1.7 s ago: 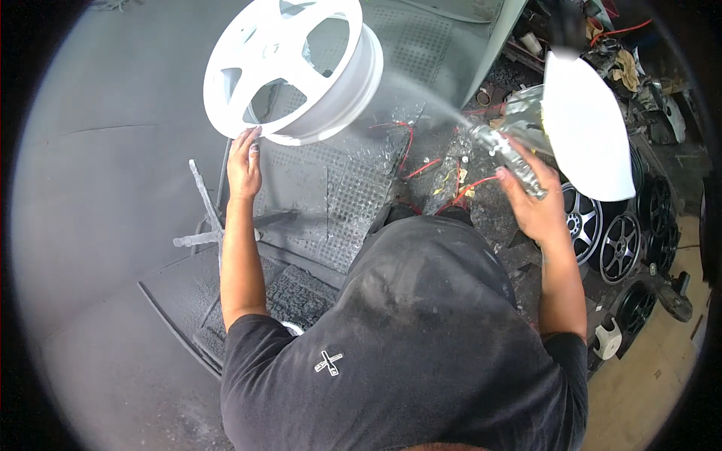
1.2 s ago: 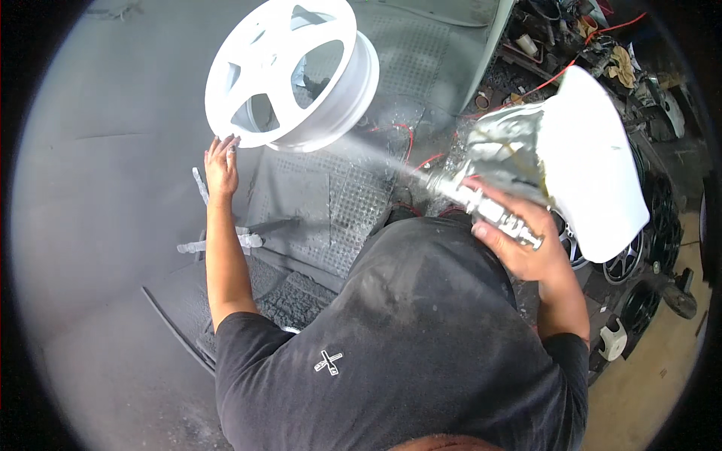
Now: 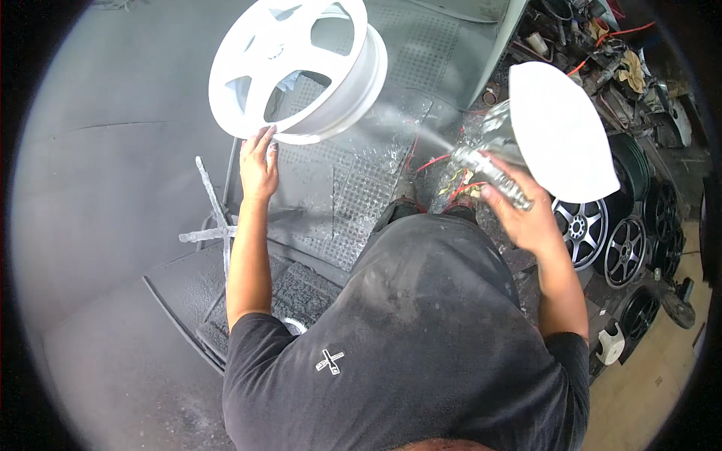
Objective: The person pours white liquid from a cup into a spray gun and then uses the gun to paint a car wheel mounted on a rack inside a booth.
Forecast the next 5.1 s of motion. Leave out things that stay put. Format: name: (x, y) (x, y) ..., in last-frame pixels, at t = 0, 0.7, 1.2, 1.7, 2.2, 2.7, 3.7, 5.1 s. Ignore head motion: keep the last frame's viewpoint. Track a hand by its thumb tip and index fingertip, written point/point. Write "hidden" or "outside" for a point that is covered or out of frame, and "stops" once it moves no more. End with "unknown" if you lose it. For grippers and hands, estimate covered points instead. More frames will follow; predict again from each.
metal spray gun with paper-covered cup: (510, 156) (550, 174) (511, 180) (560, 144) (544, 143) (573, 106) (298, 0) outside
red air hose: (468, 187) (466, 184) (461, 203) (504, 199) (473, 184) (527, 243) (367, 115) (419, 128)
left hand: (274, 146)/(273, 128) (237, 139)/(241, 133) (253, 156)/(251, 146) (402, 223)/(398, 227) (476, 220)/(477, 210) (550, 202)/(553, 179) (378, 164)/(401, 140) (476, 118)/(471, 92)
right hand: (487, 192)/(488, 158) (508, 211)/(511, 165) (487, 221)/(486, 184) (534, 171)/(536, 141) (525, 192)/(518, 147) (547, 139)/(544, 101) (295, 36)/(300, 25) (356, 43)/(359, 15)

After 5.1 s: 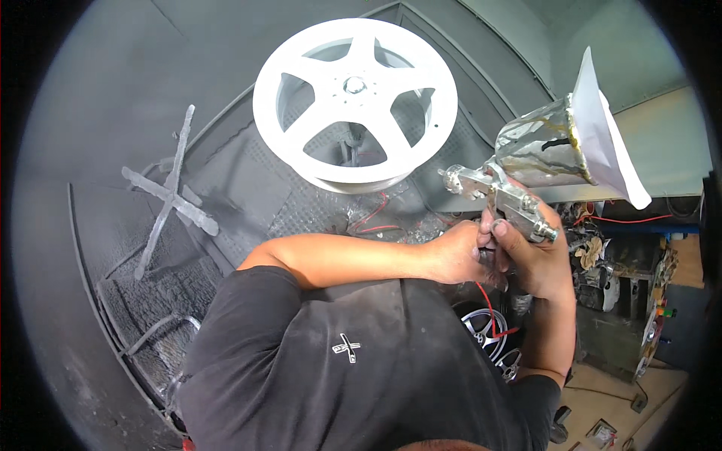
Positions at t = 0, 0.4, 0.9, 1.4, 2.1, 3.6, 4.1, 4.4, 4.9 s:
metal spray gun with paper-covered cup: (523, 180) (518, 106) (491, 71) (483, 83) (459, 57) (455, 56) (435, 39) (476, 52) (509, 66)
red air hose: (487, 302) (444, 196) (394, 172) (393, 171) (389, 168) (388, 174) (374, 171) (393, 188) (398, 196)
left hand: (491, 281)/(498, 263) (351, 233)/(362, 234) (280, 132)/(287, 137) (287, 145)/(295, 149) (302, 181)/(308, 178) (320, 200)/(326, 194) (293, 165)/(300, 163) (325, 201)/(331, 197) (318, 214)/(322, 214)
right hand: (495, 225)/(494, 181) (482, 159)/(492, 116) (459, 108)/(483, 82) (452, 123)/(473, 94) (435, 111)/(437, 71) (430, 112)/(432, 76) (414, 76)/(423, 54) (452, 102)/(462, 79) (477, 112)/(496, 82)

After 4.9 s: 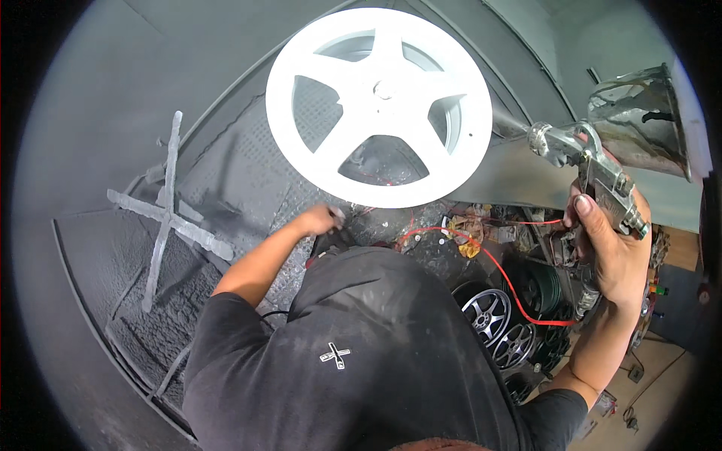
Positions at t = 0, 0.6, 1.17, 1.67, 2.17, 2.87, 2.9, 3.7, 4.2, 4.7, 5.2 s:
metal spray gun with paper-covered cup: (607, 152) (612, 163) (611, 176) (595, 143) (608, 192) (621, 218) (621, 217) (611, 208) (617, 224) (612, 219) (611, 232)
red air hose: (492, 257) (494, 254) (504, 267) (505, 256) (518, 261) (527, 270) stops
left hand: (338, 222)/(341, 220) (355, 209)/(359, 202) (335, 197)/(333, 189) (328, 192)/(327, 183) (342, 198)/(342, 190) (311, 176)/(317, 175) (309, 172)/(316, 172) (292, 159)/(305, 159) (303, 174)/(318, 177) (267, 143)/(280, 140) (310, 177)/(324, 179)
right hand: (580, 198)/(584, 152) (583, 208)/(592, 154) (584, 214)/(589, 167) (567, 191)/(568, 143) (580, 219)/(588, 181) (593, 241)/(603, 204) (593, 238)/(603, 204) (580, 230)/(592, 196) (590, 243)/(602, 211) (580, 240)/(593, 205) (585, 259)/(592, 223)

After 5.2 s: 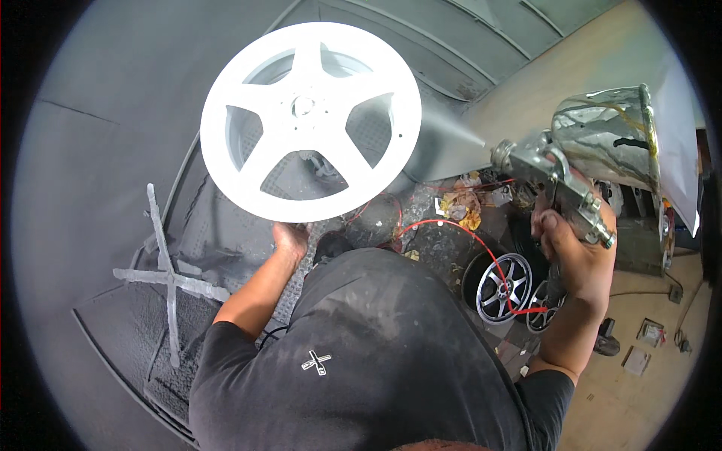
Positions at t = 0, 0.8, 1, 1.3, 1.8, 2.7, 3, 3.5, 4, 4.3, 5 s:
white five-spoke car wheel: (309, 116) (305, 118) (307, 116) (308, 115) (310, 120) (316, 131) (310, 136) (301, 138) (304, 148) (302, 152) (301, 146)
metal spray gun with paper-covered cup: (573, 167) (575, 171) (561, 178) (580, 159) (580, 215) (561, 225) (554, 226) (554, 238) (550, 255) (530, 261) (546, 260)
red air hose: (479, 240) (470, 242) (486, 243) (475, 241) (482, 252) (489, 266) (470, 267) (472, 264) (475, 270) (480, 286) (468, 271)
left hand: (277, 206)/(292, 203) (272, 210)/(290, 205) (274, 208)/(294, 205) (242, 190)/(256, 185) (267, 205)/(284, 200) (263, 206)/(281, 199) (300, 210)/(311, 203) (299, 219)/(303, 211) (313, 213)/(318, 206) (333, 220)/(338, 217) (321, 213)/(326, 208)
right hand: (545, 211)/(549, 164) (541, 213)/(549, 168) (531, 228)/(536, 178) (545, 195)/(555, 153) (555, 259)/(554, 205) (536, 269)/(535, 221) (534, 276)/(530, 226) (525, 289)/(529, 234) (529, 309)/(525, 255) (505, 314)/(505, 262) (525, 315)/(524, 261)

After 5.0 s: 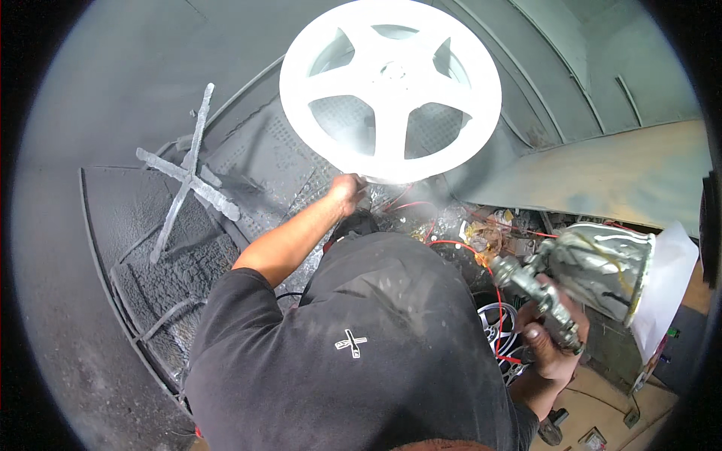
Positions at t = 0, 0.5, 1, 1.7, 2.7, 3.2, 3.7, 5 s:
white five-spoke car wheel: (390, 83) (391, 85) (389, 85) (393, 90) (408, 67) (366, 28) (365, 32) (364, 39)
metal spray gun with paper-covered cup: (564, 288) (582, 288) (549, 294) (596, 279) (592, 77) outside (506, 11) (510, 19)
red air hose: (489, 268) (485, 268) (460, 248) (474, 276) (519, 252) (477, 155) (466, 146) (462, 134)
left hand: (360, 178)/(366, 175) (332, 162)/(337, 157) (361, 183)/(369, 181) (361, 179)/(366, 171) (340, 215)/(335, 229) (306, 115)/(314, 120) (315, 127)/(323, 132) (319, 129)/(327, 135)
right hand: (527, 333)/(542, 284) (544, 313)/(562, 273) (512, 338)/(524, 293) (565, 295)/(576, 267) (569, 105)/(561, 94) (494, 7)/(501, 20) (476, 36)/(480, 30) (480, 48)/(490, 29)

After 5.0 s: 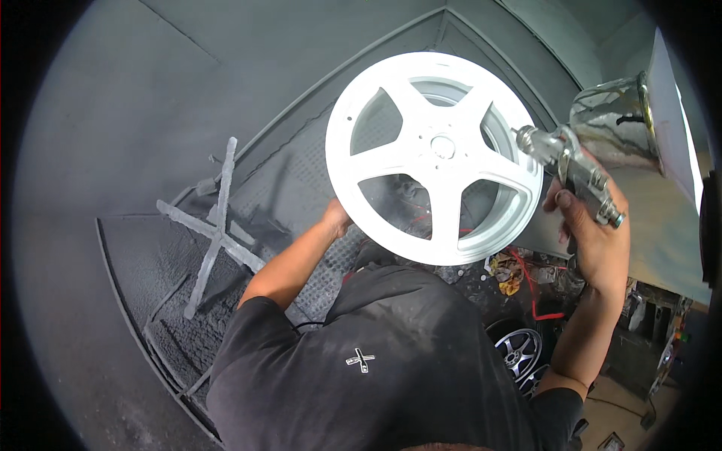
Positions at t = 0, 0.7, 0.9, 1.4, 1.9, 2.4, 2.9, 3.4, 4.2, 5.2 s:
metal spray gun with paper-covered cup: (589, 152) (574, 112) (557, 124) (553, 176) (586, 149) (579, 145) (572, 145) (560, 165) (578, 147) (574, 159)
red air hose: (529, 280) (545, 278) (525, 292) (523, 284) (518, 288) (529, 287) (518, 286) (527, 282) (527, 286) (513, 311)
left hand: (355, 192)/(363, 195) (370, 214)/(378, 218) (379, 224)/(386, 229) (362, 216)/(371, 217) (353, 199)/(361, 198) (370, 218)/(379, 220) (370, 220)/(376, 223) (352, 191)/(358, 191) (380, 229)/(387, 233) (370, 215)/(379, 217)
right hand: (559, 193)/(563, 150) (556, 143)/(552, 136) (531, 162)/(531, 133) (523, 234)/(528, 184) (554, 186)/(561, 145) (548, 177)/(555, 139) (540, 185)/(548, 146) (530, 219)/(536, 169) (548, 180)/(557, 143) (538, 198)/(546, 159)

